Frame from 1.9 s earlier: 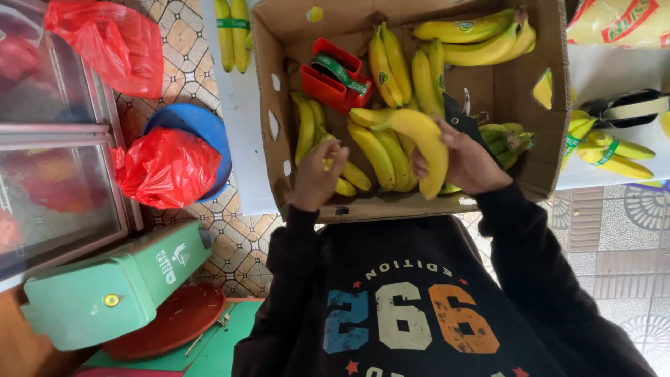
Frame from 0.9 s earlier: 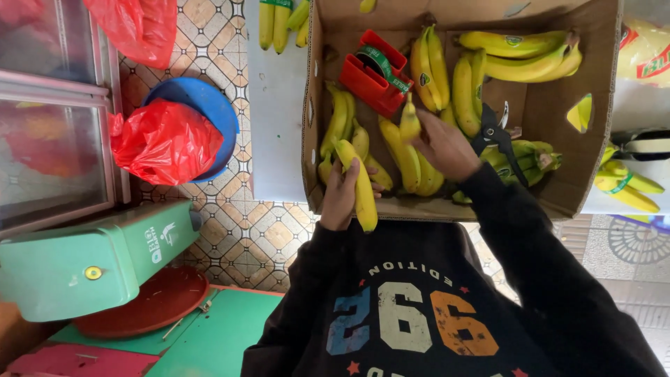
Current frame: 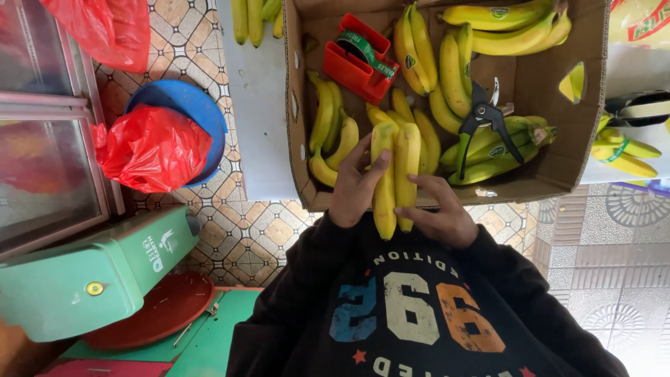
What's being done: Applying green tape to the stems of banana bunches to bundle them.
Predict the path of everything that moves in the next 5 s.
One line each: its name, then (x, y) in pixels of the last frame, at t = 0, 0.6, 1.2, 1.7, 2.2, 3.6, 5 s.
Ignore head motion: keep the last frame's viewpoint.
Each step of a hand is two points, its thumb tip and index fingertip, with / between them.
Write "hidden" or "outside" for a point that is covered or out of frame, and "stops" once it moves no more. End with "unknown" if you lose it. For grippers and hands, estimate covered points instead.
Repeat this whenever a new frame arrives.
long single yellow banana: (383, 180) (334, 167) (309, 173) (287, 177) (285, 173) (326, 165) (398, 154)
curved single yellow banana: (407, 171) (381, 114) (368, 122) stops
pair of greenish bananas with sticker: (326, 112) (326, 112) (326, 112) (326, 112) (326, 112) (429, 133) (443, 150)
left hand: (390, 147)/(381, 127) (335, 135)/(321, 129) (298, 144)/(286, 136) (270, 152)/(269, 145) (265, 150)/(268, 142) (316, 138)/(325, 131) (406, 124)/(397, 106)
right hand: (410, 211)/(397, 213) (395, 148)/(375, 142) (438, 104)/(438, 94) (422, 103)/(422, 103) (365, 129)/(363, 119) (437, 133)/(435, 134) (446, 170)/(450, 167)

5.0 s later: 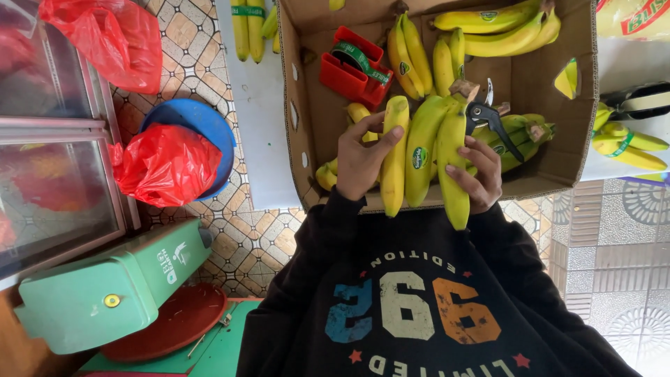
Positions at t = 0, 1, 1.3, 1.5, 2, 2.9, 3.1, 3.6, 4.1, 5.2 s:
long single yellow banana: (394, 157) (393, 156) (372, 149) (329, 147) (300, 173) (345, 190) (348, 183) (375, 131) hidden hidden
pair of greenish bananas with sticker: (438, 152) (435, 154) (412, 146) (382, 137) (353, 127) (340, 117) stops
large yellow banana bunch: (499, 30) (499, 30) (499, 30) (499, 30) (499, 30) (512, 33) (538, 32) (461, 156) (410, 154) (402, 160)
left hand: (399, 128)/(391, 111) (398, 129)/(389, 111) (376, 123)/(361, 108) (330, 126)/(310, 113) (289, 151)/(274, 144) (343, 171)/(329, 158) (348, 163)/(336, 147) (385, 134)/(373, 110) (412, 179)/(406, 118) (372, 147)/(386, 133)
right hand: (442, 171)/(445, 168) (439, 172)/(441, 169) (424, 169)/(420, 159) (393, 158)/(379, 140) (353, 126)/(346, 125) (539, 28)/(549, 32) (588, 25)/(612, 13) (512, 155)/(527, 114) (411, 98)/(421, 65) (506, 131)/(513, 130)

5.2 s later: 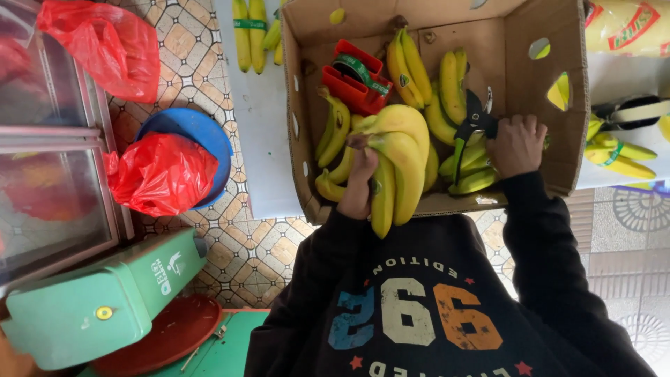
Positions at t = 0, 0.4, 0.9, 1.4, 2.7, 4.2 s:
large yellow banana bunch: (397, 162) (395, 160) (398, 166) (377, 171) (359, 151) (366, 153)
black and green pruning shears: (476, 121) (541, 114) (516, 198) (511, 195) (456, 243) (446, 229)
left hand: (367, 149)/(380, 136) (368, 144)/(378, 127) (356, 155)/(389, 152) (375, 178)/(402, 166) (320, 148)/(323, 133) (372, 164)/(340, 144)
right hand: (497, 135)/(503, 135) (530, 169)/(528, 128) (513, 239)/(496, 195) (542, 230)/(459, 211) (456, 279)/(451, 223) (456, 272)/(478, 244)

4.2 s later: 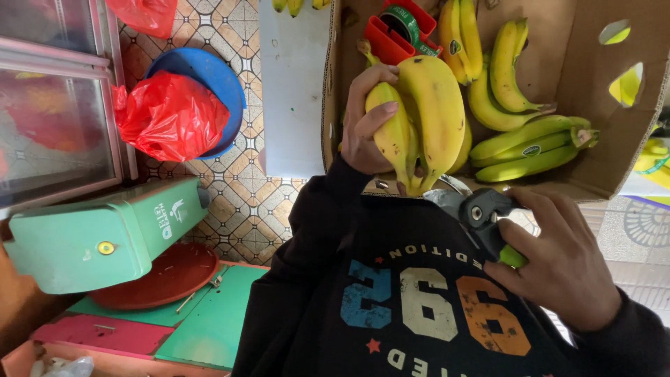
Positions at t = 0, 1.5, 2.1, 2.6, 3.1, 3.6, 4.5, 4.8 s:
large yellow banana bunch: (421, 121) (490, 96) (493, 113) (495, 162) (482, 178) (476, 184) (462, 155) (459, 143)
black and green pruning shears: (484, 216) (506, 162) (541, 202) (522, 247) (506, 247) (498, 251) (476, 209) (473, 193)
left hand: (422, 135)/(397, 106) (480, 124)/(501, 62) (490, 147)/(520, 75) (480, 197)/(541, 143) (468, 209)/(532, 167) (465, 186)/(529, 173) (440, 173)/(497, 150) (431, 159)/(490, 140)
right hand: (482, 260)/(514, 235) (493, 193)/(511, 196) (523, 241)/(536, 197) (528, 294)/(529, 223) (519, 301)/(522, 220) (516, 294)/(515, 219) (485, 239)/(482, 203) (483, 227)/(477, 194)

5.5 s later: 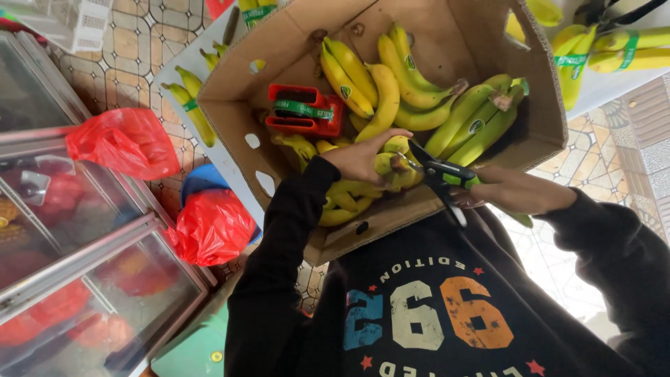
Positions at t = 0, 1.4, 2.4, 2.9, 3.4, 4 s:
large yellow banana bunch: (398, 162) (368, 206) (360, 211) (377, 205) (391, 208) (376, 196)
black and green pruning shears: (438, 173) (414, 268) (413, 280) (430, 276) (421, 280) (405, 267)
left hand: (391, 189)/(413, 135) (387, 214)/(352, 193) (349, 247)/(352, 231) (375, 224)/(388, 223) (382, 269)/(390, 215) (391, 214)/(350, 196)
right hand: (461, 193)/(458, 201) (435, 295)/(409, 239) (422, 310)/(399, 252) (443, 308)/(415, 246) (427, 287)/(413, 250) (411, 284)/(404, 256)

